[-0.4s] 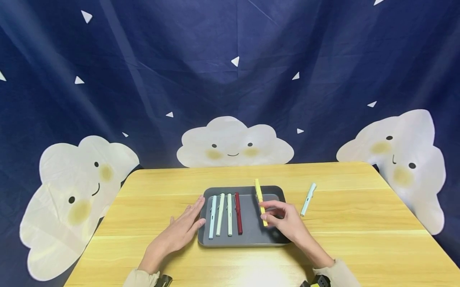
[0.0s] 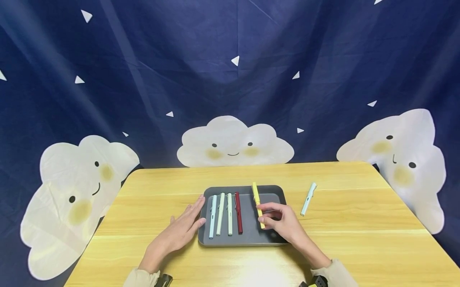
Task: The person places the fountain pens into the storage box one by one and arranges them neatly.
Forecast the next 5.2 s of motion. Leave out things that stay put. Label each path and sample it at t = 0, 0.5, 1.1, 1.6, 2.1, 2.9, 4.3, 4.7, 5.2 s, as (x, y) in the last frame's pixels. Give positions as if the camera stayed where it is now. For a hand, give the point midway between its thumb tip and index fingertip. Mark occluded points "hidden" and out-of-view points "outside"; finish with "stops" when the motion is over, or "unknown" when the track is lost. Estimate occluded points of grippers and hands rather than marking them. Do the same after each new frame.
yellow fountain pen: (259, 205) (254, 209) (254, 211) (250, 212) stops
right hand: (257, 215) (253, 218) (252, 220) (249, 221) (248, 221) (246, 220) (275, 199) (286, 195) (297, 196)

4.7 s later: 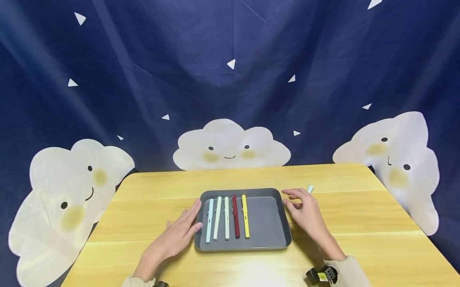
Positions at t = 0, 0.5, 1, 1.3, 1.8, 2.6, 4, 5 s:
pale blue fountain pen: (305, 200) (305, 200) (306, 201) (306, 199) (307, 199) (306, 191) (295, 188) (289, 189)
right hand: (283, 198) (294, 199) (297, 203) (299, 206) (305, 207) (305, 198) (290, 193) (286, 195)

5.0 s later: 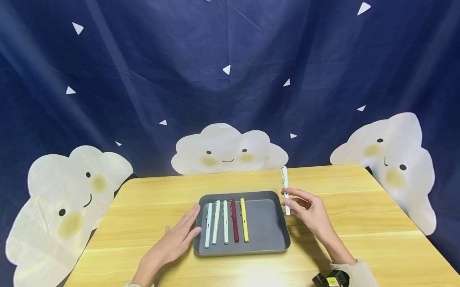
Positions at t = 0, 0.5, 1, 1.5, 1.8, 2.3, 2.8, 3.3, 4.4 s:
pale blue fountain pen: (286, 191) (281, 194) (276, 199) (270, 202) (267, 205) (262, 208) (258, 211) (255, 215) (255, 219)
right hand: (284, 197) (279, 202) (274, 206) (268, 210) (264, 213) (260, 217) (256, 219) (253, 222) (253, 227)

